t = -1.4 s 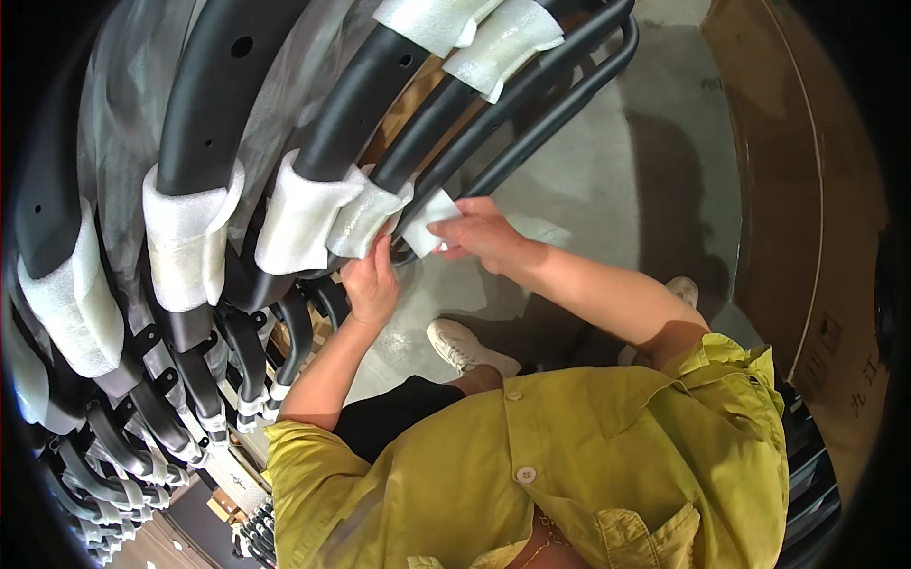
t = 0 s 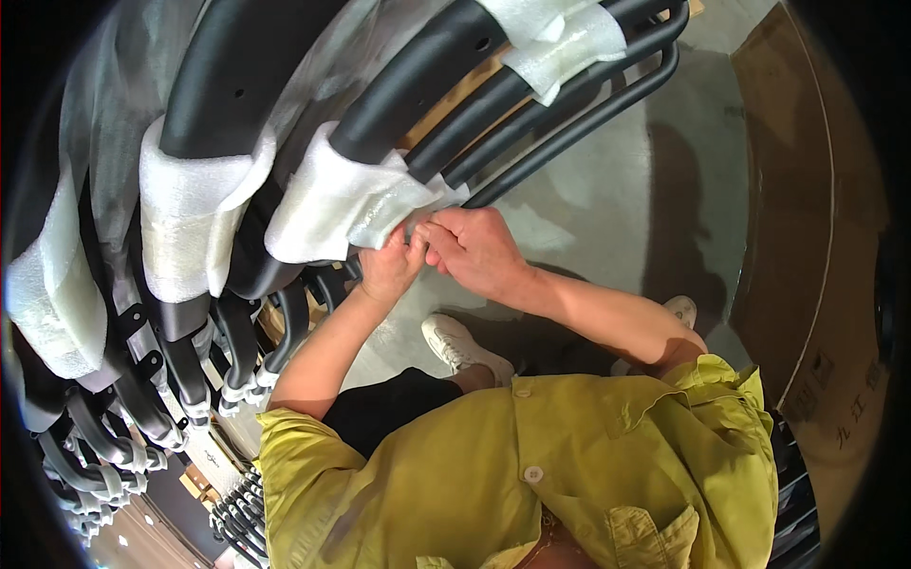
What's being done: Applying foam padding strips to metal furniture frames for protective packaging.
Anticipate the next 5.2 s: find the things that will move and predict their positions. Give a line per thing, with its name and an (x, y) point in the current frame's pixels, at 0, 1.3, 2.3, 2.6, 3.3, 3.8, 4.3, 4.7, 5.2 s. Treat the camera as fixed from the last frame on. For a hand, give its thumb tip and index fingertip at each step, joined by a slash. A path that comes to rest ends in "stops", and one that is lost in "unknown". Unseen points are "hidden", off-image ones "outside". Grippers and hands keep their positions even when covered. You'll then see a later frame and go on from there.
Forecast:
white foam strip: (436, 201) (416, 215) (424, 206) stops
white foam strip: hidden hidden hidden hidden hidden hidden (647, 168) (584, 137) (563, 130)
left hand: (425, 223)/(409, 203) (422, 235)/(401, 206) (454, 310)/(462, 259) (489, 288)/(511, 249) (495, 304)/(510, 276) unknown
right hand: (426, 225)/(426, 239) (439, 194)/(426, 165) unknown

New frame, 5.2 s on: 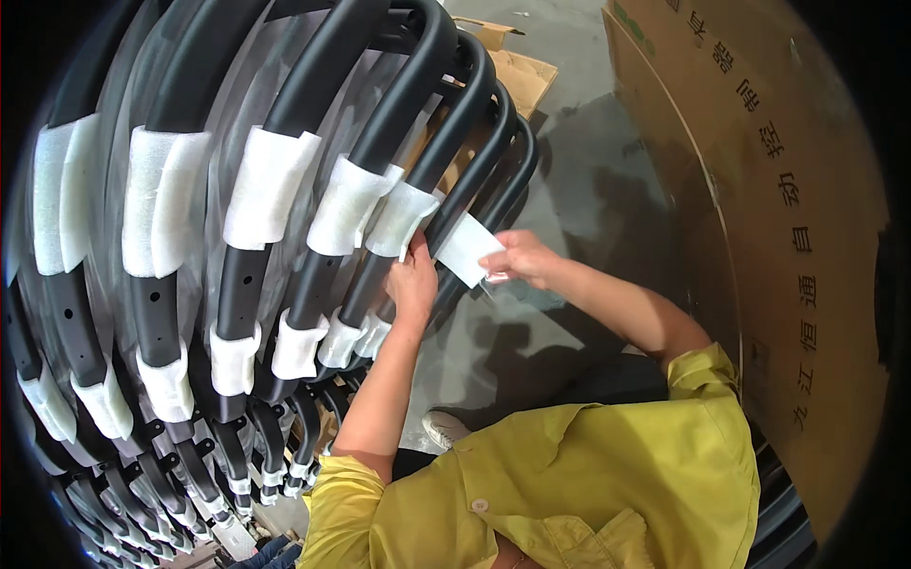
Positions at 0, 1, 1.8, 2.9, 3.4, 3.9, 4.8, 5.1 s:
white foam strip: (467, 249) (452, 224) (437, 219) (436, 230) (447, 221) stops
white foam strip: hidden hidden hidden hidden hidden hidden (539, 337) (492, 333)
left hand: (420, 229)/(412, 233) (448, 237)/(427, 217) (445, 235)/(431, 215) (438, 268)/(424, 245) (458, 239)/(436, 215) (460, 234)/(437, 231) (498, 381)/(480, 310) (490, 353)/(491, 349)
right hand: (480, 261)/(475, 255) (477, 250)/(480, 253) (458, 207)/(454, 224) (468, 219)/(441, 208) (470, 196)/(485, 176) unknown

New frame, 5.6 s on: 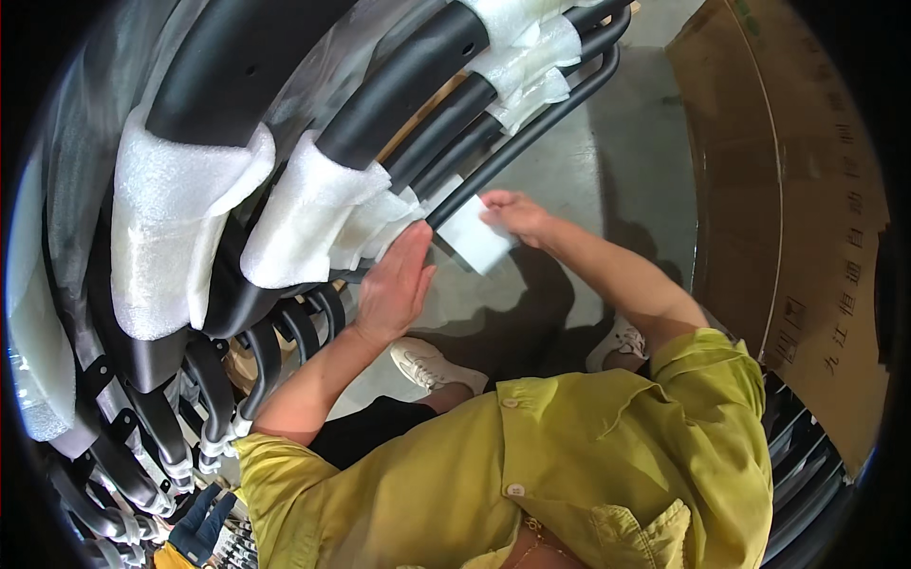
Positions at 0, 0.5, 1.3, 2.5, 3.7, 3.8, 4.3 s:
white foam strip: (471, 228) (446, 222) (435, 227) (421, 224) (386, 239) (382, 240) hidden
left hand: (442, 269)/(434, 237) (428, 224)/(419, 214) (428, 254)/(441, 234) (426, 253)/(419, 234) (381, 268)/(372, 259) (375, 273)/(365, 266) (364, 249)/(358, 250)
right hand: (485, 224)/(477, 219) (449, 207)/(440, 197) (438, 246)/(429, 234) (412, 232)/(417, 248) unknown

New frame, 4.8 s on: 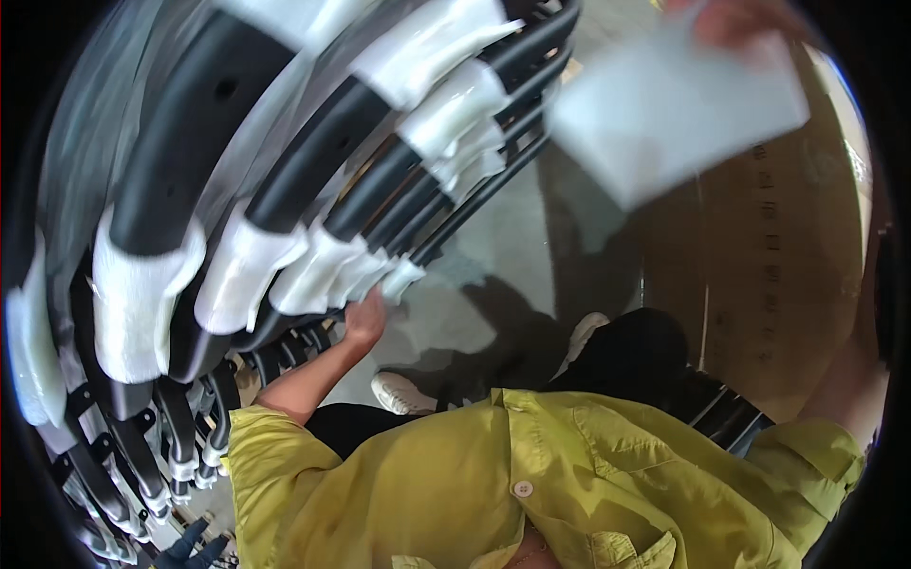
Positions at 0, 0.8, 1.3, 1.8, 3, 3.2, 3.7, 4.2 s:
white foam strip: (672, 111) (516, 281) (502, 265) (508, 225) (515, 221) (519, 221) (492, 190) (498, 192)
left hand: (379, 291)/(372, 290) (418, 283)/(396, 256) (492, 281)/(489, 268) (509, 236)/(511, 234) (517, 240)/(514, 233) (513, 249)/(509, 246) (470, 186)/(449, 172) (471, 184)/(468, 180)
right hand: (696, 33)/(684, 26) (520, 263)/(520, 255) (499, 240)/(485, 227) (537, 276)/(526, 275) (560, 262)/(547, 261) (536, 248)/(527, 244) (509, 202)/(502, 198) (501, 214)/(500, 212)

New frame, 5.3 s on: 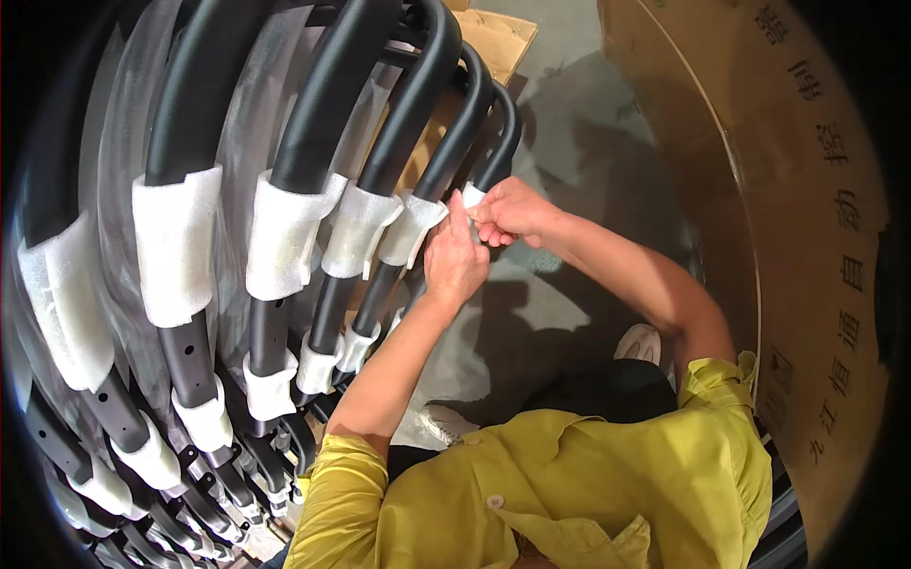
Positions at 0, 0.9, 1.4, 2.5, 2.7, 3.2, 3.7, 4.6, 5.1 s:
white foam strip: (473, 199) (472, 203) (482, 173) (420, 214) (420, 214) hidden hidden hidden hidden
large cardboard box: (797, 228) (797, 228) (797, 228) (797, 228) (797, 228) (797, 228) (848, 145) hidden hidden
left hand: (476, 235)/(452, 192) (480, 209)/(481, 199) (519, 310)/(522, 289) (358, 457)/(354, 437) (390, 469)/(390, 446) (583, 353)/(549, 233) (732, 33)/(705, 48) unknown
right hand: (470, 210)/(478, 224) (475, 190)/(484, 189) (490, 183)/(504, 179) (594, 413)/(615, 397) (605, 446)/(624, 421) unknown

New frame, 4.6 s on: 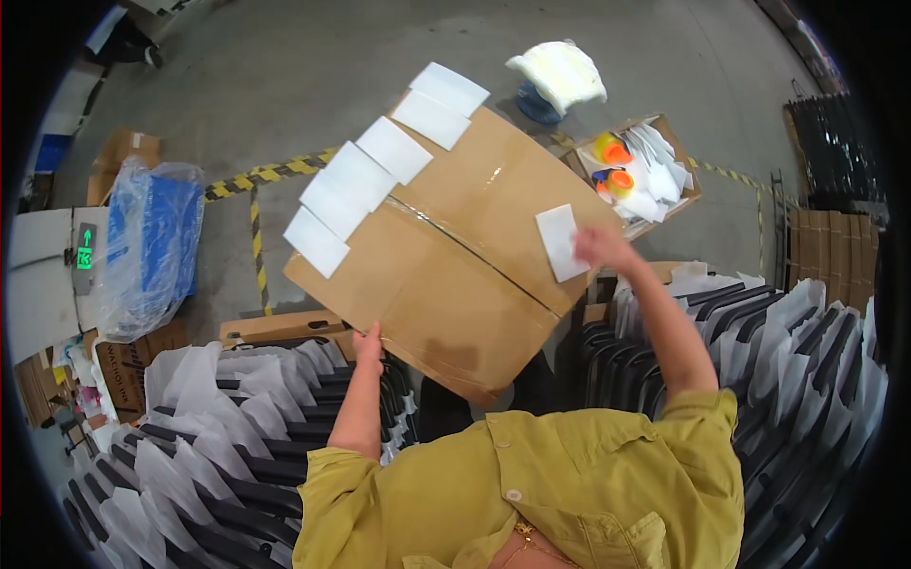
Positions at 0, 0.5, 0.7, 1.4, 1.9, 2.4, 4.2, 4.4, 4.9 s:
white foam strip: (316, 242) (316, 242) (316, 242) (316, 242) (316, 242) (316, 242) (223, 154) (198, 195) (167, 323)
large cardboard box: (455, 249) (424, 239) (375, 223) (324, 206) (293, 146) (291, 112) (148, 198) stops
left hand: (379, 320)/(371, 319) (378, 308)/(372, 306) (355, 289)/(343, 289) (287, 240)/(269, 242) (280, 197)/(265, 208) (294, 182)/(279, 197) (372, 384)/(368, 385) (274, 321)/(260, 323) (155, 337)/(148, 333)
right hand: (577, 250)/(582, 255) (536, 157)/(553, 159) (523, 131)/(538, 131) (501, 96)/(514, 97) (441, 65)/(462, 64) (428, 66)/(447, 65) (259, 147)/(262, 144) (227, 194)/(223, 186) (143, 313)/(142, 310)

